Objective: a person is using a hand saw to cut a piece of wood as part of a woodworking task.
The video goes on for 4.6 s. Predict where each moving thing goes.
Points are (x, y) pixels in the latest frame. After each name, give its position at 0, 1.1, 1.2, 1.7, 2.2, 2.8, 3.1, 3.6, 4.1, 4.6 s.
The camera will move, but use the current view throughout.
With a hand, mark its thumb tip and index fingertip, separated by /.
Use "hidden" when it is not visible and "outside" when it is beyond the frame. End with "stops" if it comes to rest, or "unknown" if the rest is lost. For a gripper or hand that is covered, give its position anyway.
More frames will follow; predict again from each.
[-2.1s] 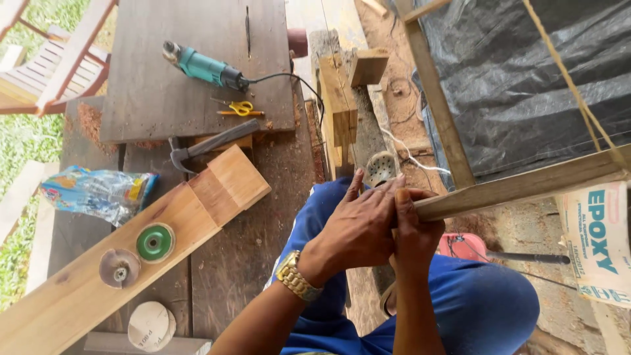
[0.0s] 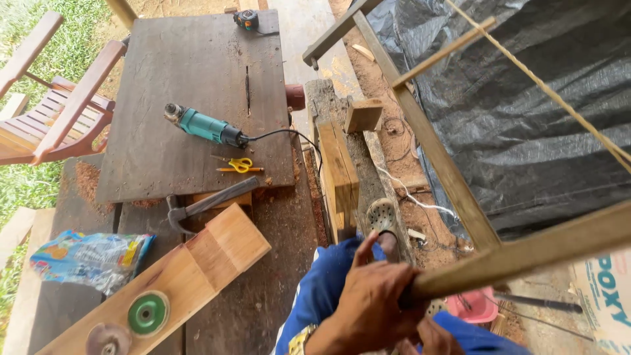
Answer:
wooden frame bow saw: (426, 138) (468, 217) (464, 213) (438, 176) (437, 170) (442, 178) (454, 208) (453, 209) (464, 225) (447, 184)
left hand: (429, 298)/(416, 286) (413, 294)/(407, 277) (413, 292)/(409, 273) (406, 303)/(414, 265) (330, 227)/(328, 178) (331, 210)/(324, 141) (332, 213)/(323, 140) (325, 203)/(324, 140) (327, 208)/(322, 141) (333, 206)/(324, 141)

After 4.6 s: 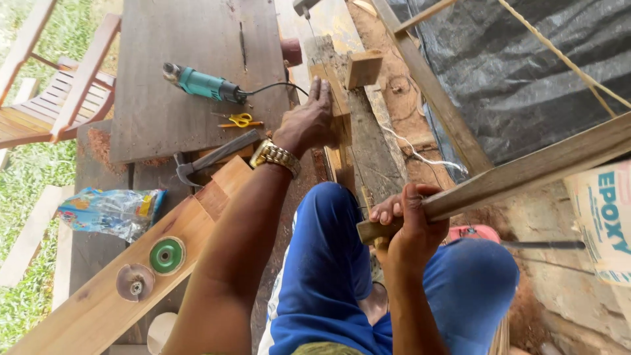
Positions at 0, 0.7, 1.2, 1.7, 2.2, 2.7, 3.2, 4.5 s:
wooden frame bow saw: (436, 99) (431, 98) (460, 160) (453, 139) (432, 102) (457, 167) (456, 151) (443, 116)
right hand: (412, 192)/(416, 197) (408, 192)/(411, 198) (453, 320)/(455, 318) (432, 267)/(438, 267) (407, 200)/(413, 203) (438, 311)/(449, 304) (433, 281)/(441, 280) (410, 215)/(416, 218)

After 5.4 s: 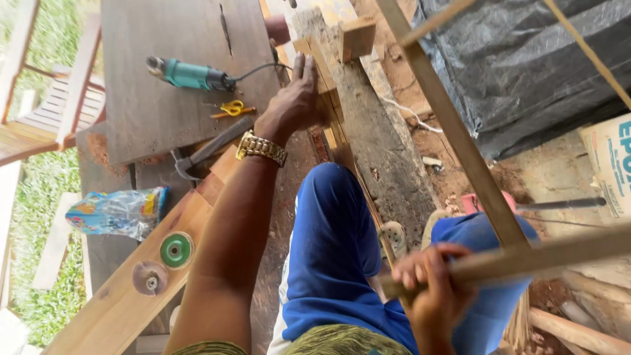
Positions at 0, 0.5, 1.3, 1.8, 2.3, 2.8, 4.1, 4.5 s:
wooden frame bow saw: (452, 118) (431, 81) (419, 77) (416, 75) (427, 95) (422, 81) (416, 195) (419, 186)
left hand: (324, 131)/(308, 58) (325, 129)/(306, 56) (323, 129)/(302, 61) (169, 319)/(172, 212) (16, 283)/(14, 242) outside outside outside
right hand: (431, 256)/(444, 251) (405, 185)/(409, 189) (404, 190)/(406, 192) (395, 188)/(396, 194) (394, 186)/(396, 190) (402, 184)/(410, 188) (411, 211)/(422, 199) (440, 193)/(433, 199)

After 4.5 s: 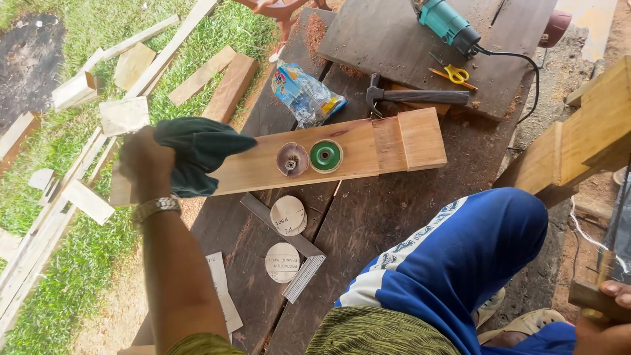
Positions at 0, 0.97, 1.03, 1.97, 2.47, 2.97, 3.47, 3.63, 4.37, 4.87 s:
wooden frame bow saw: (606, 286) outside outside outside outside outside outside outside outside outside
dark green cloth: (195, 153) (245, 159) stops
left hand: (160, 145)/(157, 133) (388, 147)/(379, 106) (441, 156)/(441, 106) (583, 155)/outside (594, 138)/outside (587, 147)/outside (593, 140)/outside (595, 141)/outside (600, 163)/(622, 87) outside/(599, 99)
right hand: (630, 312)/(615, 311) outside outside outside outside outside outside outside outside outside

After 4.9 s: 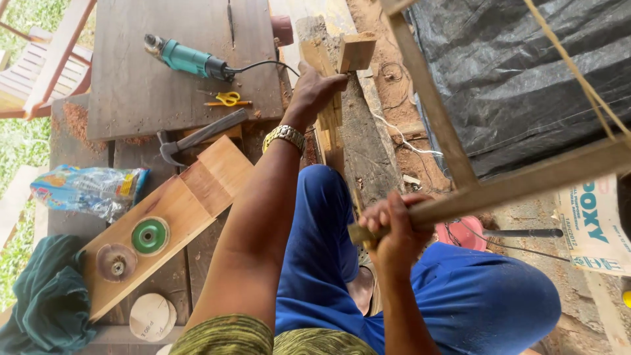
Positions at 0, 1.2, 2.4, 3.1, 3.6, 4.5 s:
wooden frame bow saw: (432, 99) (447, 149) (442, 124) (437, 111) (437, 134) (430, 95)
right hand: (392, 198)/(400, 206) (427, 295)/(435, 295) (402, 217)/(412, 223) (397, 202)/(407, 209) (403, 245)/(415, 246) (391, 184)/(399, 192)

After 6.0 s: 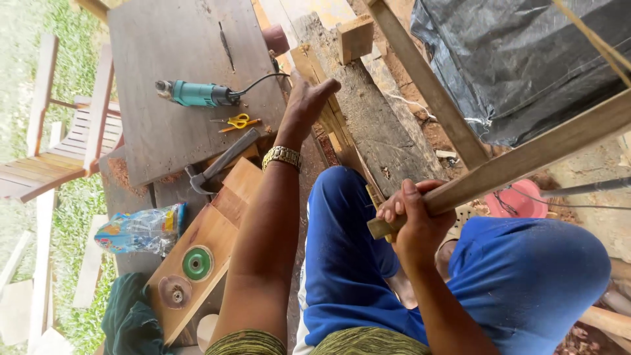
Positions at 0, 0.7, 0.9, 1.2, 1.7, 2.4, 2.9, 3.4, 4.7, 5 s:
wooden frame bow saw: (429, 84) (430, 89) (450, 110) (464, 144) (454, 115) (450, 111) (445, 111) (458, 158) (462, 125) (460, 133)
left hand: (340, 83)/(292, 70) (339, 84)/(294, 75) (339, 83)/(299, 72) (338, 83)/(316, 79) (337, 83)/(309, 72) (340, 85)/(299, 77) (340, 81)/(307, 68) (342, 92)/(331, 85) (340, 80)/(315, 73) (343, 80)/(297, 71)
right hand: (409, 189)/(417, 196) (413, 192)/(421, 197) (426, 220)/(435, 225) (459, 286)/(472, 285) (430, 231)/(441, 233) (425, 217)/(434, 222) (427, 219)/(438, 221) (457, 311)/(472, 311) (445, 250)/(453, 251) (452, 270)/(466, 267)

